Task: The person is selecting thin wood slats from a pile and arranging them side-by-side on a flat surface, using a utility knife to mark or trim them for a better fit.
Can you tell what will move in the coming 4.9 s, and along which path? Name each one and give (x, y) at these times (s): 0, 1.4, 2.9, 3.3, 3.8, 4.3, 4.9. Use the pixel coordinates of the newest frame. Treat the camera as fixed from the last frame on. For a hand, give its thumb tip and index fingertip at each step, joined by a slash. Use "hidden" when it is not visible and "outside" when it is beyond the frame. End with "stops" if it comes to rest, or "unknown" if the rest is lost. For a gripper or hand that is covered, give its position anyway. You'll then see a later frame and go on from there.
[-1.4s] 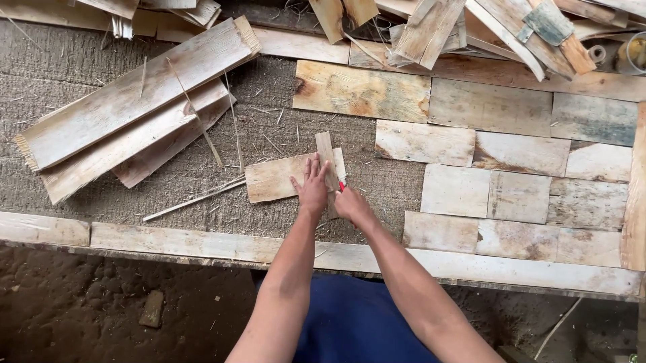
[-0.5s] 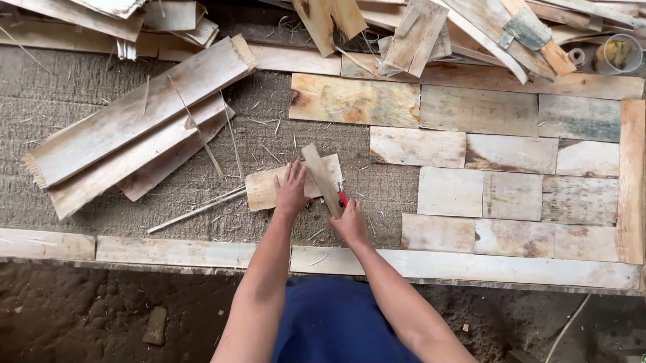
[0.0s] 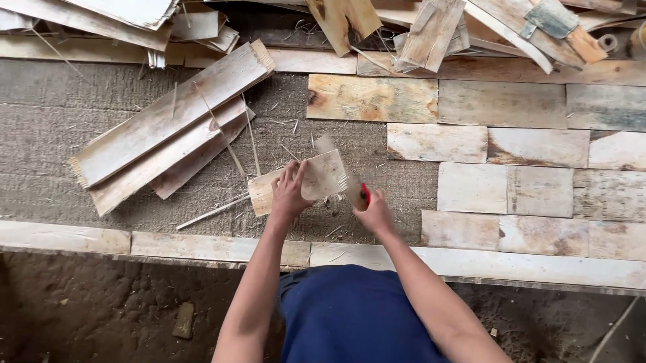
wide pale wood slat: (298, 184) (308, 211) (298, 216) (289, 212) (294, 203) (281, 204) (278, 218)
narrow wooden guide strip: (341, 173) (332, 203) stops
red utility knife: (364, 195) (366, 224) stops
small wood offcut: hidden hidden hidden (366, 200) (357, 193) (351, 190) (328, 159)
left hand: (313, 206)/(305, 163) (347, 177)/(333, 191) (336, 181)/(329, 196) (317, 172)/(313, 185) (315, 161)/(313, 175) (317, 159)/(314, 176) (282, 175)/(284, 182)
right hand: (351, 212)/(363, 200) (365, 174)/(356, 195) (346, 180)/(350, 199) (362, 181)/(355, 191) (347, 192)/(352, 203) (342, 199)/(347, 203) (327, 137)/(313, 145)

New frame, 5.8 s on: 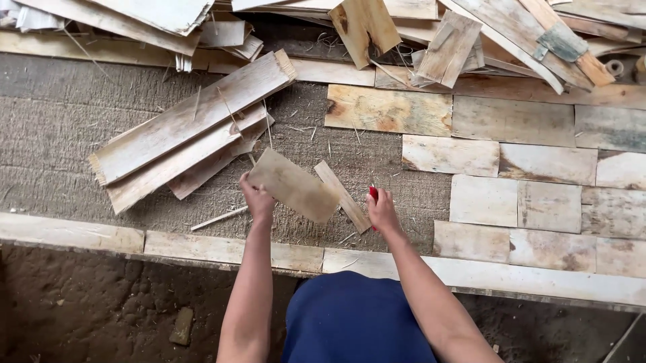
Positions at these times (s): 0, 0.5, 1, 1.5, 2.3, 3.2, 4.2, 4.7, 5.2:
wide pale wood slat: (293, 186) (287, 174) (313, 176) (332, 184) stops
narrow wooden guide strip: (342, 197) (343, 200) (382, 188) (379, 189) (362, 186) (353, 189) stops
red utility knife: (373, 196) (362, 211) (386, 217) (386, 227) (380, 218) (379, 215) (380, 214) stops
left hand: (263, 185)/(248, 170) (257, 190)/(239, 188) (285, 191)/(270, 189) (311, 204)/(296, 203) (344, 195)/(341, 187) (352, 195)/(347, 173) (357, 202)/(356, 176) stops
right hand: (369, 196)/(371, 195) (354, 225)/(366, 212) (364, 223)/(381, 221) (370, 218)/(383, 219) (365, 214)/(371, 211) stops

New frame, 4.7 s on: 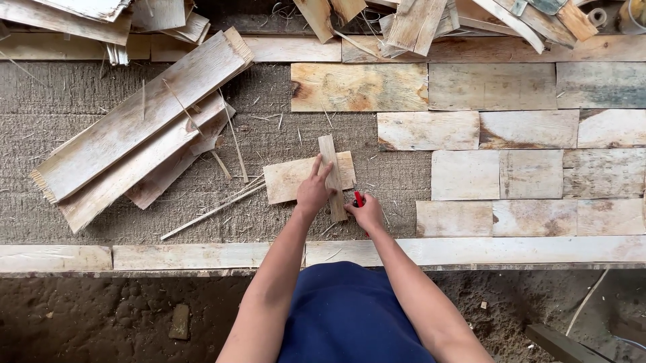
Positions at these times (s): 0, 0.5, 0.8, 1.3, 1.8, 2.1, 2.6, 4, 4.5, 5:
red utility knife: (359, 201) (358, 201) (358, 200) (358, 201) (356, 201) (355, 200) (365, 195) (339, 166) (345, 204) (349, 175)
right hand: (344, 208)/(350, 204) (345, 207)/(350, 204) (345, 207)/(350, 205) (345, 207)/(349, 204) (344, 207)/(350, 205) (343, 207)/(349, 204) (352, 196)/(354, 195) (328, 176)/(338, 182) (335, 213)/(343, 220) (340, 185)/(347, 193)

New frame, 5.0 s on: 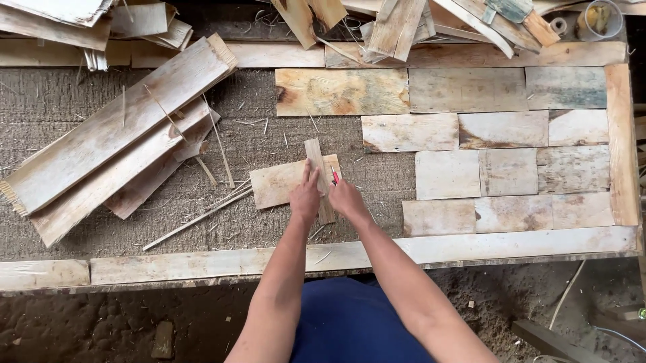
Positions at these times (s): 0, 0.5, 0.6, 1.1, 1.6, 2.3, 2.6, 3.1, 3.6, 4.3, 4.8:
red utility knife: (336, 178) (322, 162) (321, 162) (325, 183) (332, 208) (326, 166) (321, 164) (322, 176) (329, 204) (333, 189) (318, 164)
right hand: (328, 188)/(335, 196) (314, 175)/(324, 182) (314, 175)/(323, 183) (320, 194)/(328, 201) (329, 213)/(336, 220) (318, 179)/(327, 188) (314, 177)/(324, 184) (316, 189)/(324, 198) (321, 212)/(329, 220) (328, 198)/(335, 207) (313, 176)/(326, 179)

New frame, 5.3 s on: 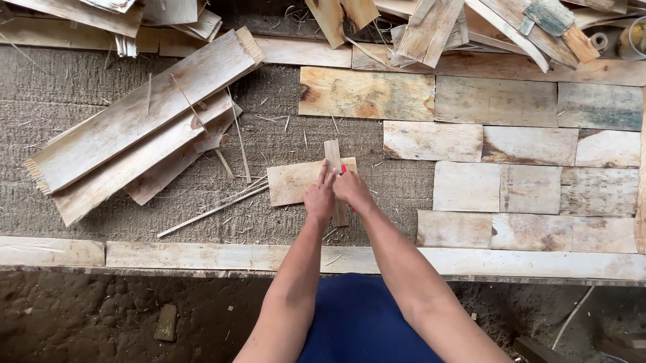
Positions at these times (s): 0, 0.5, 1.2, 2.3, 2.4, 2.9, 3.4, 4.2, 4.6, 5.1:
wide pale wood slat: (311, 182) (311, 182) (315, 183) (308, 179) (303, 181) (297, 194) (296, 208) (281, 212) stops
narrow wooden guide strip: (336, 184) (341, 193) (349, 206) (343, 197) (313, 207) (274, 204) stops
red utility knife: (343, 169) (354, 214) (360, 219) (360, 217) (335, 220) (320, 260) stops
left hand: (332, 195)/(336, 172) (338, 196)/(336, 170) (321, 189)/(321, 173) (329, 203)/(314, 154) (325, 205)/(309, 153) (313, 219)/(315, 166) (327, 181)/(319, 185) (315, 171)/(306, 184) (317, 176)/(306, 187) (323, 175)/(310, 191)
right hand: (333, 183)/(341, 189) (341, 214)/(350, 220) (328, 219)/(353, 209) (341, 213)/(355, 203) (321, 218)/(335, 202) (364, 183)/(351, 190) (343, 183)/(340, 203) (331, 178)/(327, 200) (327, 174)/(325, 194) (325, 174)/(329, 201)

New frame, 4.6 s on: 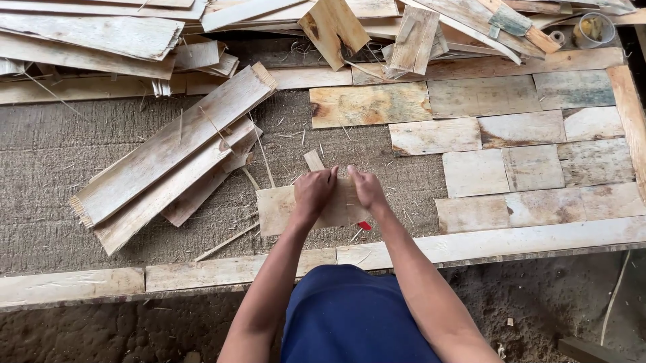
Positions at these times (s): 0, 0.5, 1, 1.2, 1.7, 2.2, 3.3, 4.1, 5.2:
wide pale wood slat: (313, 206) (311, 208) (323, 208) (322, 209) (326, 198) (323, 207) (317, 179) stops
red utility knife: (363, 225) (363, 225) (363, 225) (363, 225) (363, 225) (363, 225) (363, 176) (351, 162) (358, 183)
left hand: (340, 171)/(330, 186) (346, 168)/(335, 188) (347, 165)/(347, 186) (346, 166)/(340, 188) (344, 186)/(333, 189) (331, 206)/(339, 196) (342, 194)/(332, 161) stops
right hand: (348, 169)/(347, 189) (346, 169)/(353, 194) (341, 166)/(343, 185) (348, 163)/(344, 185) (344, 197)/(347, 175) (343, 193)/(343, 164) (359, 191)/(360, 203) (349, 183)/(352, 182) (356, 204)/(363, 209)

